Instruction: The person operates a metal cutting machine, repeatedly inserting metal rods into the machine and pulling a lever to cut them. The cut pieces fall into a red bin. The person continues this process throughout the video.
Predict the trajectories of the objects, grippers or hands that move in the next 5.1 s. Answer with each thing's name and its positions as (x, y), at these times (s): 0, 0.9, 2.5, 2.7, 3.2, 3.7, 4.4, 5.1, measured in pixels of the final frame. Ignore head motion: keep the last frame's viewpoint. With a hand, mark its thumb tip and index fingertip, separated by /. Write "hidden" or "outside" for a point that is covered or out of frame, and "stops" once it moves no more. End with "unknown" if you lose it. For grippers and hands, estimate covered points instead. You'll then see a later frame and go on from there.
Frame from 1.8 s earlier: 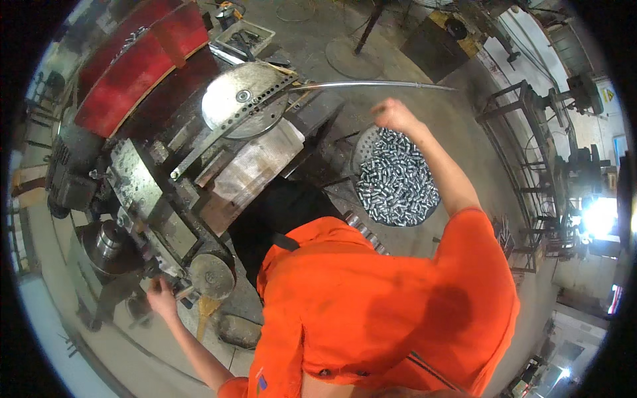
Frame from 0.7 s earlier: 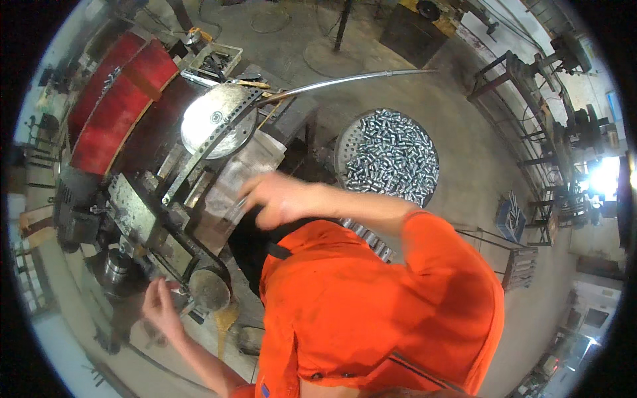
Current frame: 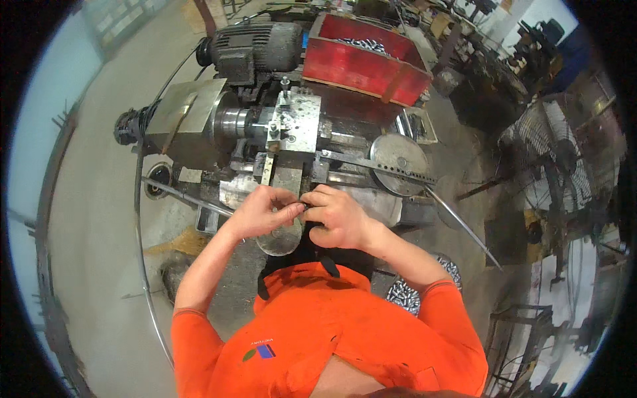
long curved steel clamp lever: (138, 249) (137, 225) (124, 222) stops
steel feed lever on large disc: (463, 225) (463, 225) (452, 236) (425, 256) (412, 257) (468, 215) (474, 217) (474, 217)
sliding steel tool block: (299, 122) (299, 122) (297, 126) (286, 126) (285, 125) (293, 121) (301, 116) (301, 116)
small metal rod piece: (302, 206) (247, 122) (256, 125) (256, 125) (256, 125) hidden hidden (253, 123)
left hand: (302, 209)/(295, 213) (154, 264)/(145, 264) (160, 193)/(165, 198) (165, 187)/(173, 193) (166, 183)/(173, 195) (156, 188)/(164, 191) (201, 224)/(195, 222) (118, 245)/(110, 239)
right hand: (316, 232)/(311, 221) (256, 134)/(257, 129) (453, 252)/(458, 246) (420, 279)/(422, 273) (403, 284)/(403, 272) (465, 217)/(476, 199) (445, 253)/(447, 239) (261, 129)/(264, 123)

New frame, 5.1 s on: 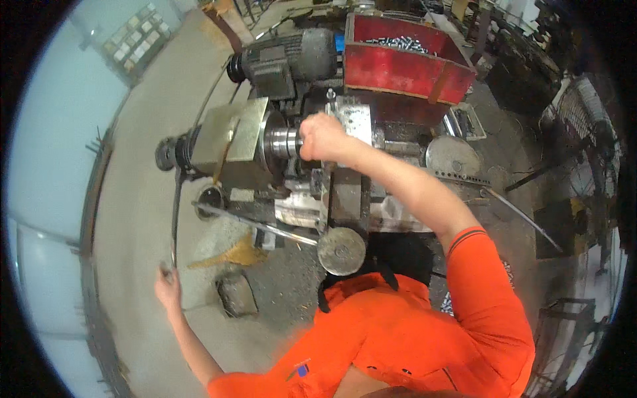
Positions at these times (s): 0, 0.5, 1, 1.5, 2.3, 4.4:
long curved steel clamp lever: (174, 254) (165, 242) (193, 250) (211, 245) stops
small metal rod piece: hidden hidden hidden hidden (470, 261) (365, 231)
left hand: (173, 270)/(164, 265) (167, 275)/(167, 282) (207, 284)/(200, 287) (244, 230)/(238, 221) (270, 203)/(264, 207) (368, 238)/(362, 245)
right hand: (311, 147)/(312, 140) (304, 160)/(303, 151) (312, 156)/(314, 147) (419, 126)/(407, 102) (472, 261)/(475, 262) (382, 260)/(375, 252)

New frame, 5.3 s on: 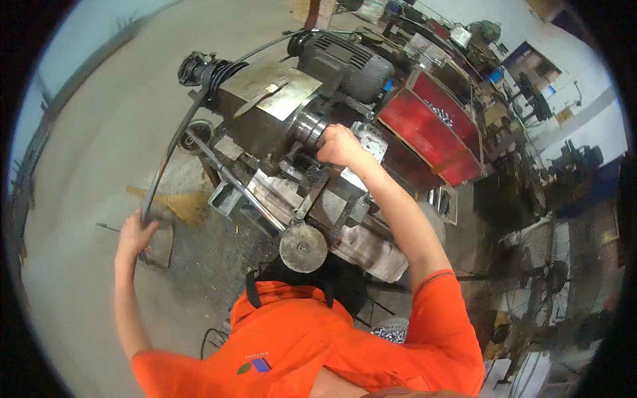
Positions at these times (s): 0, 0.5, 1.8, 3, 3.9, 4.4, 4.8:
long curved steel clamp lever: (153, 189) (130, 153) (133, 165) (133, 165) (133, 165) (137, 163) (160, 169)
steel feed lever on large disc: hidden hidden (424, 312) (460, 297) stops
sliding steel tool block: (368, 147) hidden (356, 157) (346, 157) (365, 155) stops
small metal rod piece: (322, 137) (339, 146) (319, 141) (319, 141) (319, 141) (307, 133) (342, 138)
left hand: (150, 221)/(143, 214) (107, 185)/(106, 182) (211, 151)/(211, 155) (201, 160)/(202, 166) (217, 204)/(210, 200) (129, 171)/(125, 182) (159, 197)/(148, 200)
right hand: (326, 152)/(327, 148) (332, 154)/(330, 149) (416, 332)/(424, 327) (440, 299)/(460, 287) (409, 221)/(413, 203) (315, 153)/(316, 144) (353, 150)/(357, 145)

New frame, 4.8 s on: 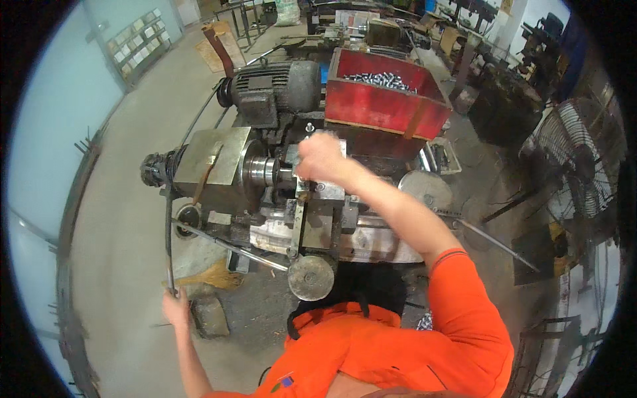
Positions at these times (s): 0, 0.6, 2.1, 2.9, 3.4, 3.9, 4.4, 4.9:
long curved steel clamp lever: (169, 264) (158, 232) (164, 337) (164, 337) (164, 337) (168, 264) (141, 258) (150, 267)
small metal rod piece: hidden hidden (462, 266) (324, 252) (302, 208) (283, 168) (291, 170) (284, 171)
left hand: (181, 285)/(174, 291) (162, 259)/(162, 259) (197, 257)/(187, 249) (329, 248)/(322, 251) (231, 245)/(230, 235) (184, 299)/(173, 292) (139, 283)/(138, 282) (232, 262)/(222, 259)
right hand: (310, 167)/(312, 159) (472, 235)/(473, 223) (462, 269)/(460, 266) (347, 269)/(333, 259) (322, 223)/(313, 213) (293, 178)/(289, 174) (298, 179)/(299, 177) (371, 205)/(361, 187)

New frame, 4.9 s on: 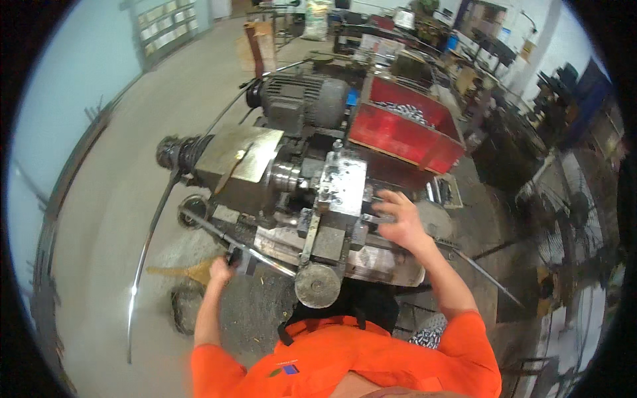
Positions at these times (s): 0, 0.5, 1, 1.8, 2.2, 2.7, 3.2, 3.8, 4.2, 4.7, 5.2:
long curved steel clamp lever: (146, 244) (146, 244) (146, 244) (146, 244) (146, 244) (146, 244) (146, 244) (170, 257) (175, 223) (166, 216) (164, 226)
steel feed lever on large disc: (488, 276) (490, 278) (447, 310) (452, 306) (488, 280) stops
sliding steel tool block: (342, 184) (339, 185) (336, 183) (328, 184) (342, 184) stops
small metal rod piece: (304, 182) (304, 182) (304, 182) (304, 182) (304, 182) (304, 182) (304, 182) (322, 173) hidden hidden hidden
left hand: (230, 262)/(220, 257) (218, 249)/(211, 243) (211, 221)/(215, 228) (209, 221)/(211, 229) (204, 230)/(208, 234) (244, 262)/(234, 265) (203, 253)/(200, 247) (176, 284)/(166, 287) (177, 244)/(177, 244) (165, 243)/(163, 244) (164, 245)/(161, 247)
right hand: (384, 226)/(378, 207) (481, 282)/(487, 268) (442, 332)/(447, 324) (451, 325)/(458, 314) (475, 284)/(492, 268) (440, 303)/(445, 290) (372, 213)/(366, 193) (331, 185)/(333, 179) (429, 166)/(426, 138) (454, 331)/(455, 330) (451, 322)/(454, 321)

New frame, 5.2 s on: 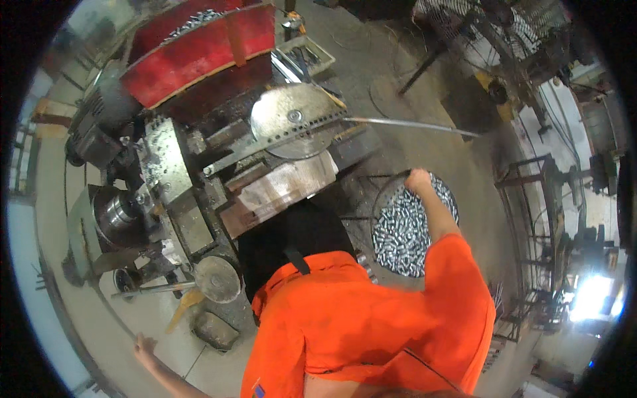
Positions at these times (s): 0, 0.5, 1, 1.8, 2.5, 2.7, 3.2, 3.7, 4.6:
long curved steel clamp lever: (121, 323) (124, 321) (121, 320) (128, 374) (128, 374) (128, 374) (147, 344) (135, 343) (138, 337)
small metal rod piece: hidden hidden (404, 174) (270, 194) (228, 206) (205, 187) (165, 162) (183, 145) (166, 172)
left hand: (137, 332)/(139, 333) (139, 330)/(141, 330) (140, 330)/(140, 328) (198, 240)/(206, 234) (200, 254)/(203, 256) (150, 284)/(143, 270) (174, 354)/(171, 358) (154, 372)/(152, 374) (177, 285)/(171, 284)
right hand: (409, 179)/(412, 175) (402, 186)/(404, 180) (403, 175)/(409, 173) (282, 236)/(260, 225) (230, 265)/(208, 260) (198, 248)/(178, 243) (149, 198)/(145, 195) (145, 202)/(146, 197) (380, 129)/(370, 108)

